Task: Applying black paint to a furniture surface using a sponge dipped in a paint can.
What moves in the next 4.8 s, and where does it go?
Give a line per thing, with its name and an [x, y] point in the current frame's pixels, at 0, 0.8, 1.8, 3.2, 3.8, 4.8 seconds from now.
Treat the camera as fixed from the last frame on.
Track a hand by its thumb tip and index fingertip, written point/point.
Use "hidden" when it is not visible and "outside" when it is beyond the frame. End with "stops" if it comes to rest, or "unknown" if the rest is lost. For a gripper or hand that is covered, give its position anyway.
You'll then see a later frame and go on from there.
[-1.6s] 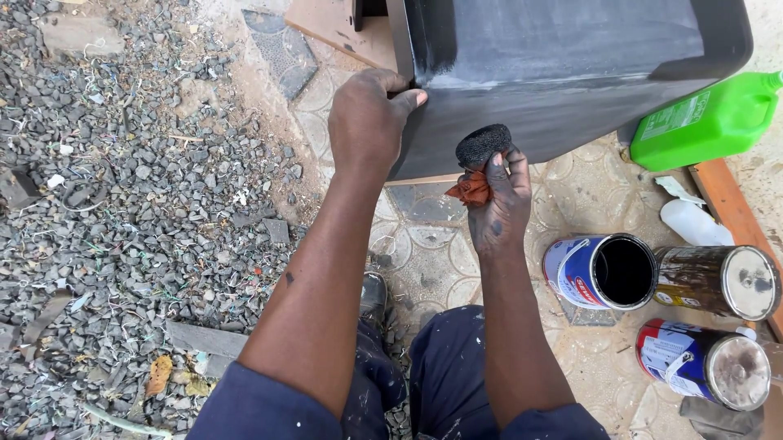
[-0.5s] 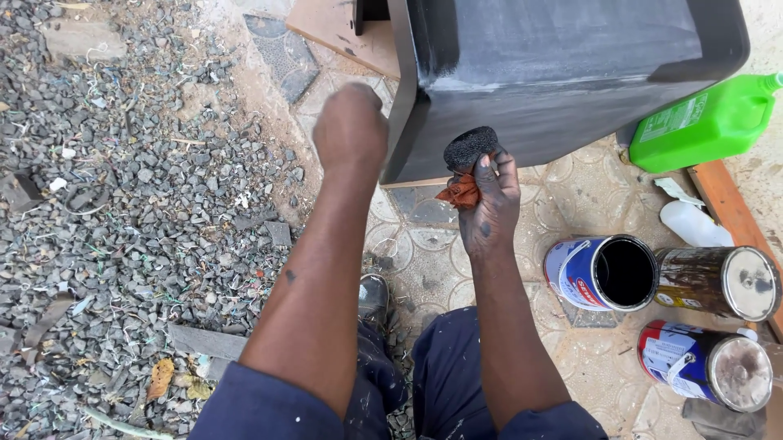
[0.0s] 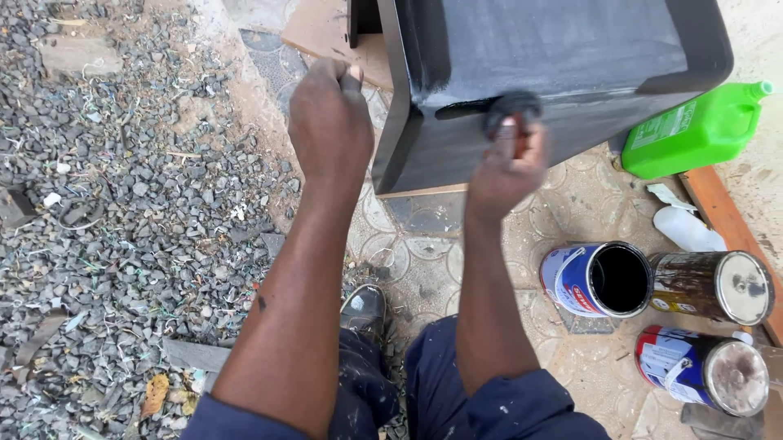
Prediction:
paint-soaked orange and black sponge pad: [514, 121] [604, 110] [551, 104] [656, 91] [581, 78] [480, 113]
left hand: [352, 71]/[361, 94] [308, 7]/[322, 34] outside/[324, 25] outside/[392, 56] outside/[339, 45] outside/[368, 45]
right hand: [514, 128]/[516, 119] [602, 115]/[615, 99] [553, 108]/[551, 105] [661, 89]/[672, 96] [589, 86]/[583, 72] [486, 124]/[482, 110]

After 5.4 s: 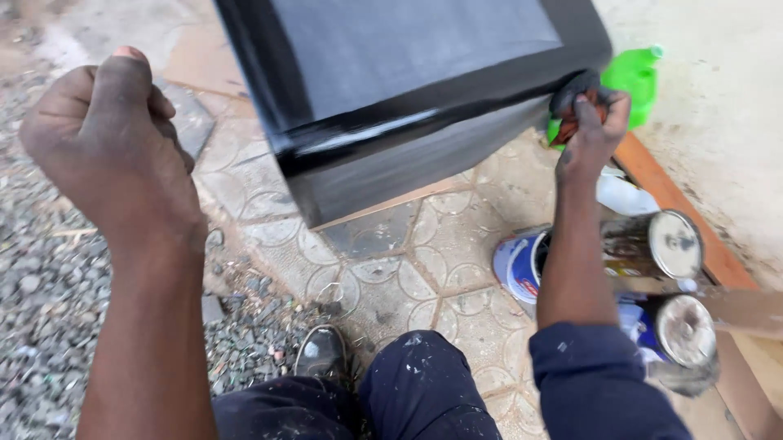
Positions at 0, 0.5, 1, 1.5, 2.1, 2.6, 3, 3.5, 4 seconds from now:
paint-soaked orange and black sponge pad: [575, 104] [230, 207] [430, 323] hidden hidden hidden hidden hidden hidden
left hand: [133, 59]/[162, 122] [98, 63]/[125, 126] [221, 254]/[262, 286] unknown
right hand: [585, 99]/[594, 104] [227, 221]/[229, 215] [428, 329]/[450, 296] unknown

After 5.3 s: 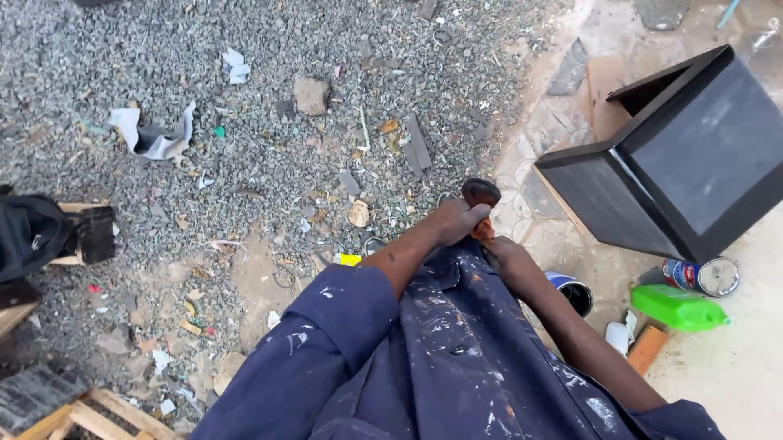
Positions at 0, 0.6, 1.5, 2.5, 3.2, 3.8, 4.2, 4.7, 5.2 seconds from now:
paint-soaked orange and black sponge pad: [481, 204] [500, 221] [501, 232] [494, 228] [507, 206] [546, 157] [615, 50] outside outside
small coin: hidden hidden hidden hidden hidden [643, 159] [767, 14] outside outside
left hand: [496, 208]/[477, 222] [516, 229]/[498, 241] [514, 234]/[494, 246] [506, 231]/[489, 249] [519, 202]/[501, 229] [552, 169]/[550, 175] [628, 60]/[618, 72] outside outside
right hand: [483, 255]/[482, 251] [479, 265]/[480, 262] [469, 250]/[468, 250] [468, 253]/[471, 253] [496, 259]/[495, 257] [601, 181]/[594, 178] [671, 88]/[668, 86] outside outside

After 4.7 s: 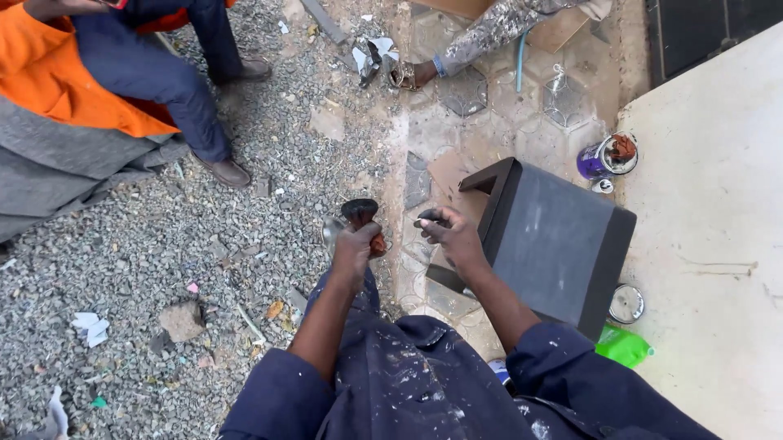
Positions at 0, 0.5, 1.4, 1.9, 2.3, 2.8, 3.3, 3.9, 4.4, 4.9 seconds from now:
paint-soaked orange and black sponge pad: [365, 222] [371, 42] outside outside outside [459, 123] [542, 295] [590, 408] [550, 429] [515, 382]
small coin: [418, 224] outside outside outside outside hidden hidden hidden hidden hidden
left hand: [378, 229]/[376, 232] [386, 43]/[384, 56] outside outside outside [443, 128]/[451, 129] [495, 256]/[485, 260] [535, 354]/[542, 346] [536, 392]/[537, 387] [504, 407]/[502, 394]
right hand: [422, 223]/[423, 218] [424, 51]/[425, 49] outside outside outside/[406, 15] [450, 109]/[446, 125] [543, 298]/[557, 289] [603, 411]/[605, 398] [556, 423]/[556, 422] [513, 383]/[514, 388]

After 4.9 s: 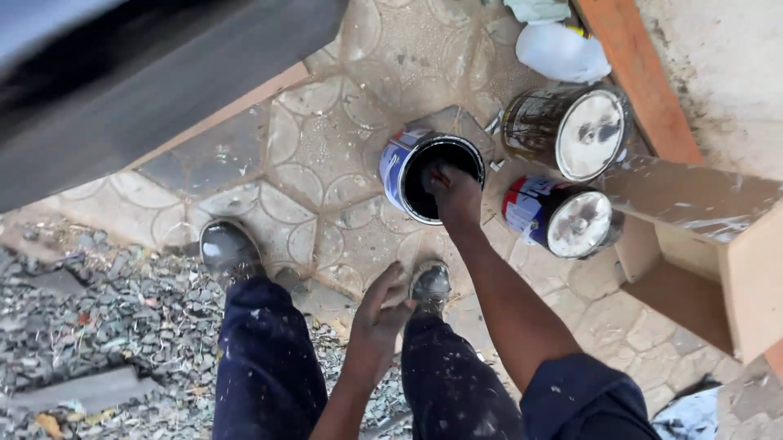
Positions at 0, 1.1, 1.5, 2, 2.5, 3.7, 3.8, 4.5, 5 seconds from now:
paint-soaked orange and black sponge pad: [436, 178] [431, 183] [430, 193] [436, 190] [451, 256] outside outside [177, 212] [11, 226]
left hand: [411, 301]/[401, 264] [402, 285]/[399, 257] [404, 285]/[403, 261] [406, 286]/[405, 261] [330, 354]/[335, 335] outside outside outside outside
right hand: [433, 184]/[443, 189] [438, 172]/[440, 180] [433, 190]/[425, 178] [436, 174]/[437, 186] [468, 239]/[439, 240] outside [194, 421]/outside [182, 218]/[201, 184] [12, 227]/[32, 227]

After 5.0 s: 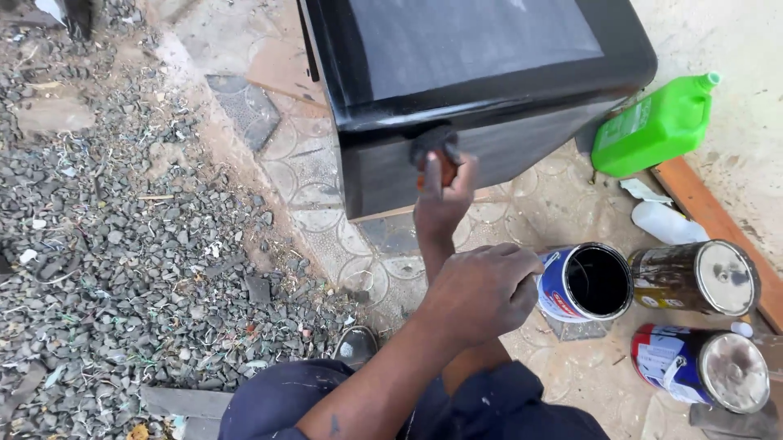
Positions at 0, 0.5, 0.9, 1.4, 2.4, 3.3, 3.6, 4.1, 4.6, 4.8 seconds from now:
paint-soaked orange and black sponge pad: [436, 155] [373, 163] [520, 117] [531, 118] [583, 95] [327, 180] [470, 137] [641, 120] [309, 181] [343, 188]
left hand: [533, 278]/[524, 283] [537, 264]/[526, 277] [497, 246]/[504, 243] [545, 245]/[553, 241] [550, 240]/[555, 237] [544, 261]/[530, 270] [526, 248]/[521, 258] [512, 261]/[499, 269] stops
right hand: [435, 156]/[444, 158] [367, 164]/[368, 170] [523, 121]/[520, 104] [532, 125]/[531, 125] [590, 89]/[592, 81] [310, 190]/[331, 170] [469, 140]/[474, 138] [648, 117]/[663, 108] [304, 189]/[312, 183] [338, 193]/[344, 190]

